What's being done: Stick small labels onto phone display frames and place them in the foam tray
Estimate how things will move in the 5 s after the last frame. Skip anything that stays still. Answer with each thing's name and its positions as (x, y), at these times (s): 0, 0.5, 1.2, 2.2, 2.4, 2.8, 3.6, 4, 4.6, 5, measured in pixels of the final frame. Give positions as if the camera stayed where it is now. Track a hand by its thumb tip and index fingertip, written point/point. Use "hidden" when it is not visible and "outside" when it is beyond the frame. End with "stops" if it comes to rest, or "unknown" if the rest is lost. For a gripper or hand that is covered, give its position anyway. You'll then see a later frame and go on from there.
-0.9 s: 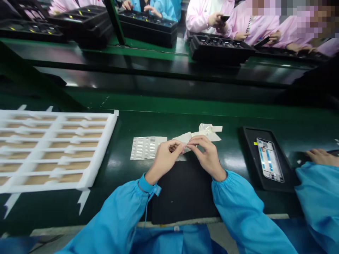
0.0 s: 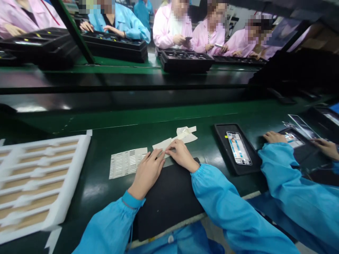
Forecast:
tiny silver label strip: hidden hidden hidden hidden hidden hidden (175, 139) (173, 138) (170, 164) (166, 204)
left hand: (163, 159)/(166, 153) (164, 157)/(165, 153) (165, 155)/(164, 155) (180, 146)/(180, 142) (178, 144)/(180, 144) (177, 143)/(181, 139) (174, 139)/(178, 138) (173, 139)/(173, 139) (172, 168)/(173, 171) (168, 209)/(170, 210)
right hand: (166, 152)/(166, 152) (188, 137)/(187, 137) (184, 139)/(182, 142) (188, 130)/(187, 131) (189, 131)/(188, 130) (185, 133)/(184, 133) (185, 134)/(184, 134) (182, 137)/(182, 137) (172, 164)/(167, 162) (172, 205)/(165, 210)

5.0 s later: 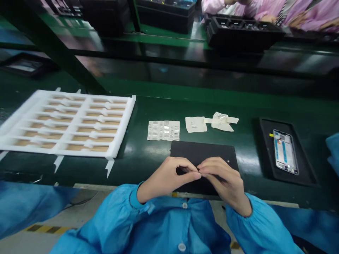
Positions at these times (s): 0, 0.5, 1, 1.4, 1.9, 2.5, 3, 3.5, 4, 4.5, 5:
phone display frame with blue strips: (286, 152) (286, 152) (286, 152) (286, 152) (284, 149) (248, 139) (184, 166) (173, 174) (180, 160) (186, 164) (186, 166)
shallow black plastic tray: (286, 152) (286, 152) (286, 152) (286, 152) (286, 152) (286, 152) (286, 149) (182, 54) (127, 75) stops
tiny silver label strip: (199, 170) (190, 171) (193, 172) (324, 155) (298, 159) (270, 156) (258, 147) (181, 86) (195, 126) (189, 162) (187, 164)
left hand: (200, 174)/(201, 176) (189, 175)/(193, 175) (192, 175)/(195, 178) (280, 161)/(284, 161) (303, 148)/(296, 149) (250, 145)/(247, 144) (178, 169)/(182, 163) (158, 179)/(166, 173) (159, 166)/(174, 161) (180, 164)/(182, 160) (182, 165)/(184, 161)
right hand: (203, 173)/(199, 173) (194, 173)/(191, 174) (197, 173)/(193, 175) (318, 160)/(311, 159) (301, 161)/(293, 160) (278, 160)/(271, 158) (262, 146)/(259, 148) (187, 84)/(186, 88) (197, 127)/(194, 129) (195, 160)/(190, 161) (195, 165)/(189, 165)

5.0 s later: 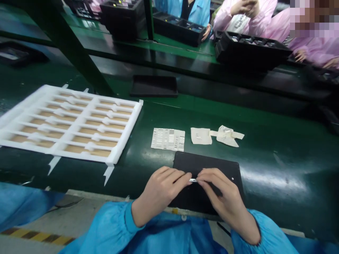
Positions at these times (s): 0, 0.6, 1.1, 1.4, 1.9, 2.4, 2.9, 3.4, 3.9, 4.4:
phone display frame with blue strips: (192, 181) (192, 183) (191, 181) (185, 168) (184, 167) (182, 167) (186, 171) (193, 172) stops
left hand: (189, 181)/(191, 176) (189, 181)/(191, 179) (185, 177)/(189, 177) (182, 164)/(183, 162) (181, 161)/(181, 161) (179, 161)/(180, 162) (180, 169)/(186, 166) (191, 180)/(196, 174) (188, 179)/(193, 181) (194, 177)/(200, 179)
right hand: (203, 182)/(197, 182) (202, 193)/(192, 185) (213, 154)/(210, 146) (179, 130)/(177, 133) (184, 136)/(181, 139) (185, 133)/(183, 134) (204, 152)/(204, 153) (199, 174)/(203, 173) (205, 181)/(201, 176) (210, 178)/(210, 180)

